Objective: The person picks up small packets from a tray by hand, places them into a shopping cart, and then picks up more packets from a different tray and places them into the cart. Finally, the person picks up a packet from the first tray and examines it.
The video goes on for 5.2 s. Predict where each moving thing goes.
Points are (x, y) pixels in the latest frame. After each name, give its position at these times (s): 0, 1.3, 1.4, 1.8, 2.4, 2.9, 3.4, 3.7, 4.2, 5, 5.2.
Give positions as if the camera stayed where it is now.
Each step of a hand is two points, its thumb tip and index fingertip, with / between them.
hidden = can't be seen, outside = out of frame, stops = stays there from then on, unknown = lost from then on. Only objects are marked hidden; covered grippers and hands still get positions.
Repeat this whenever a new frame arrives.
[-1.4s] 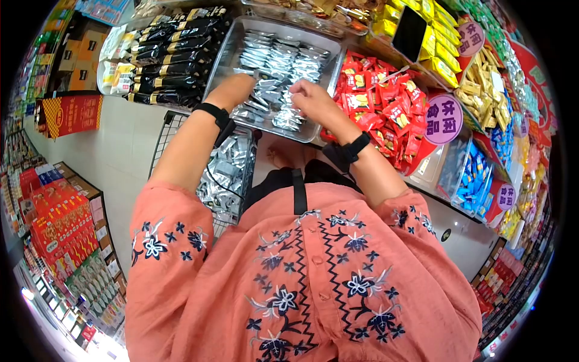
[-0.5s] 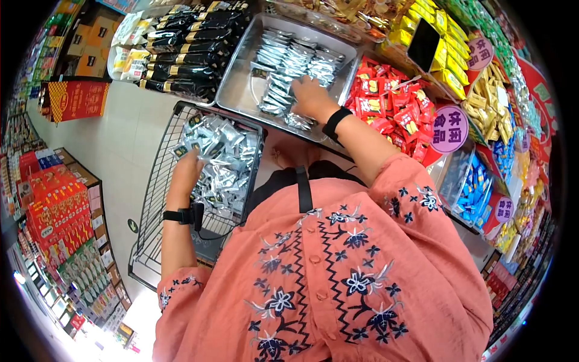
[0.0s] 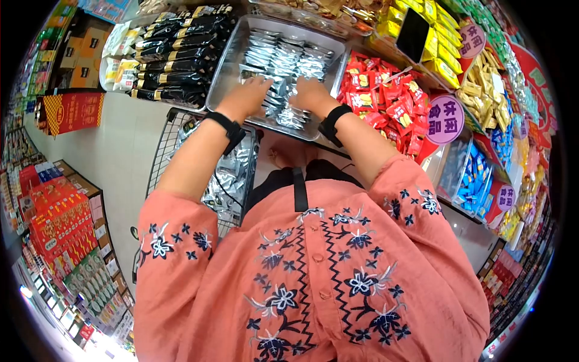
bunch of silver snack packets: (275, 96) (277, 88) (277, 88) (274, 90) (218, 92) (175, 166) (167, 171) (167, 171) hidden hidden hidden
bunch of silver snack packets: hidden hidden hidden hidden (278, 95) (274, 95) (272, 78) (220, 132) (188, 161) hidden hidden
left hand: (260, 112)/(270, 80) (260, 111)/(262, 74) (258, 112)/(263, 74) (255, 112)/(260, 86) (228, 105)/(207, 84) (191, 163)/(189, 172) (194, 159)/(192, 159) (186, 148)/(204, 129) (172, 172)/(188, 163) (198, 151)/(211, 151) (204, 135)/(207, 131)
right hand: (290, 99)/(301, 85) (282, 95)/(292, 80) (284, 100)/(294, 81) (283, 104)/(288, 82) (282, 98)/(285, 83) (275, 103)/(277, 82) (268, 73)/(286, 66) (216, 127)/(232, 113) (258, 99)/(268, 90) (276, 110)/(287, 90) (290, 85)/(299, 65)

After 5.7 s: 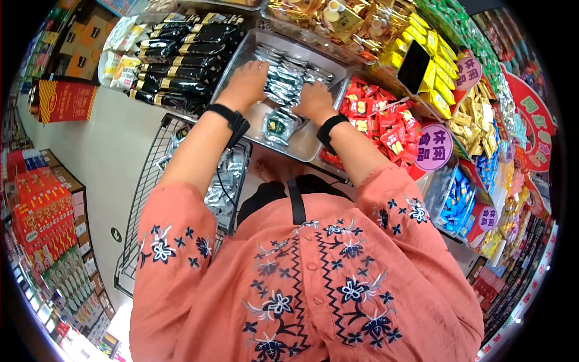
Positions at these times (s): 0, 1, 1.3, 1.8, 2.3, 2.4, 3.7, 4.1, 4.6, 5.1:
thick stack of silver snack packets: (283, 88) (278, 92) (277, 91) (279, 84) (224, 134) (204, 158) (181, 153) hidden hidden hidden
large bunch of silver snack packets: (294, 65) (294, 65) (294, 65) (294, 65) (294, 65) (294, 65) (294, 65) (282, 65) (283, 77) (282, 80)
left hand: (261, 94)/(267, 62) (258, 100)/(265, 76) (264, 101)/(276, 74) (260, 101)/(272, 71) (213, 161)/(210, 120) (200, 183)/(191, 145) (189, 160)/(176, 151) (245, 97)/(238, 72) (268, 67)/(277, 50) (263, 86)/(271, 61)
right hand: (294, 110)/(308, 91) (291, 112)/(293, 81) (290, 114)/(291, 83) (293, 111)/(293, 80) (262, 151)/(242, 117) (242, 168)/(218, 137) (259, 86)/(264, 76) (292, 76)/(296, 63) (291, 89)/(298, 69) (296, 88)/(297, 71)

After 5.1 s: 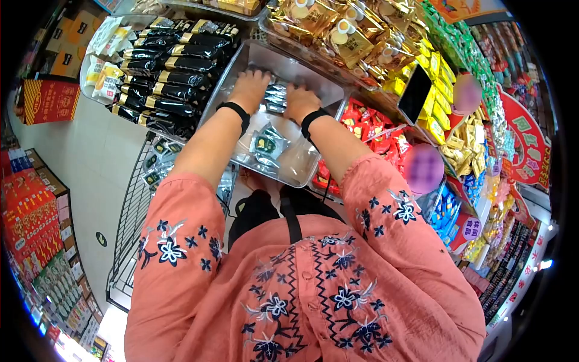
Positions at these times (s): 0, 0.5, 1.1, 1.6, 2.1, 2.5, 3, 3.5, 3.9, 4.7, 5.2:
large bunch of silver snack packets: (275, 96) (272, 103) (271, 114) (273, 96) (196, 194) (162, 191) (172, 179) hidden hidden hidden hidden
few silver packets with green labels: (267, 144) (267, 144) (267, 144) (267, 144) (267, 144) (267, 144) (267, 144) (256, 135) (252, 137) (243, 141) (222, 167)
left hand: (254, 102)/(265, 75) (254, 114)/(262, 83) (274, 101)/(255, 87) (280, 92)/(261, 83) (182, 202)/(177, 186) (151, 191)/(137, 184) (171, 196)/(157, 189) (174, 206)/(163, 199) (178, 204)/(171, 198) (185, 208)/(183, 201) (183, 203)/(186, 196)
right hand: (289, 106)/(291, 86) (285, 114)/(287, 97) (280, 108)/(283, 114) (281, 100)/(279, 92) (202, 197)/(195, 177) (168, 202)/(167, 176) (248, 120)/(260, 101) (250, 137)/(271, 115) (250, 139)/(261, 127) (243, 140)/(252, 122) (239, 142)/(244, 136)

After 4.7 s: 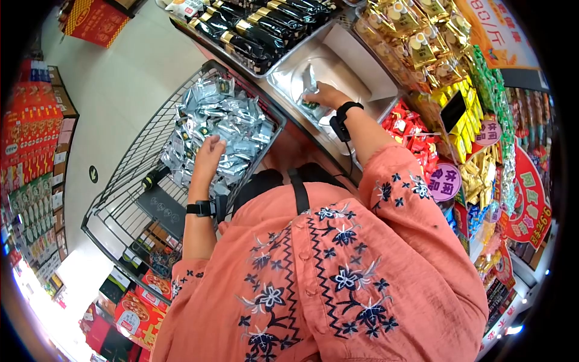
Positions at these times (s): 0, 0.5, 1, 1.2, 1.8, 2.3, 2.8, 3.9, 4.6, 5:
few silver packets with green labels: (310, 94) (321, 85) (222, 140) (228, 144) (228, 144) (228, 144) hidden hidden hidden hidden
single silver packet with green label: hidden hidden hidden hidden (324, 119) (329, 89) (336, 121) (365, 146) (363, 149) (359, 152)
left hand: (223, 141)/(219, 136) (226, 133)/(226, 132) (202, 130)/(219, 129) (207, 133)/(211, 133) (211, 130)/(215, 129) (209, 128)/(213, 126) (323, 125)/(322, 117) (349, 151)/(346, 143) (352, 152)/(351, 143) (348, 154)/(346, 148)
right hand: (303, 98)/(312, 89) (324, 84)/(322, 86) (234, 138)/(238, 119) (286, 90)/(286, 89) (319, 122)/(325, 122) (338, 88)/(337, 93) (353, 123)/(343, 123) (385, 141)/(376, 138) (381, 141)/(373, 140) (378, 144)/(368, 140)

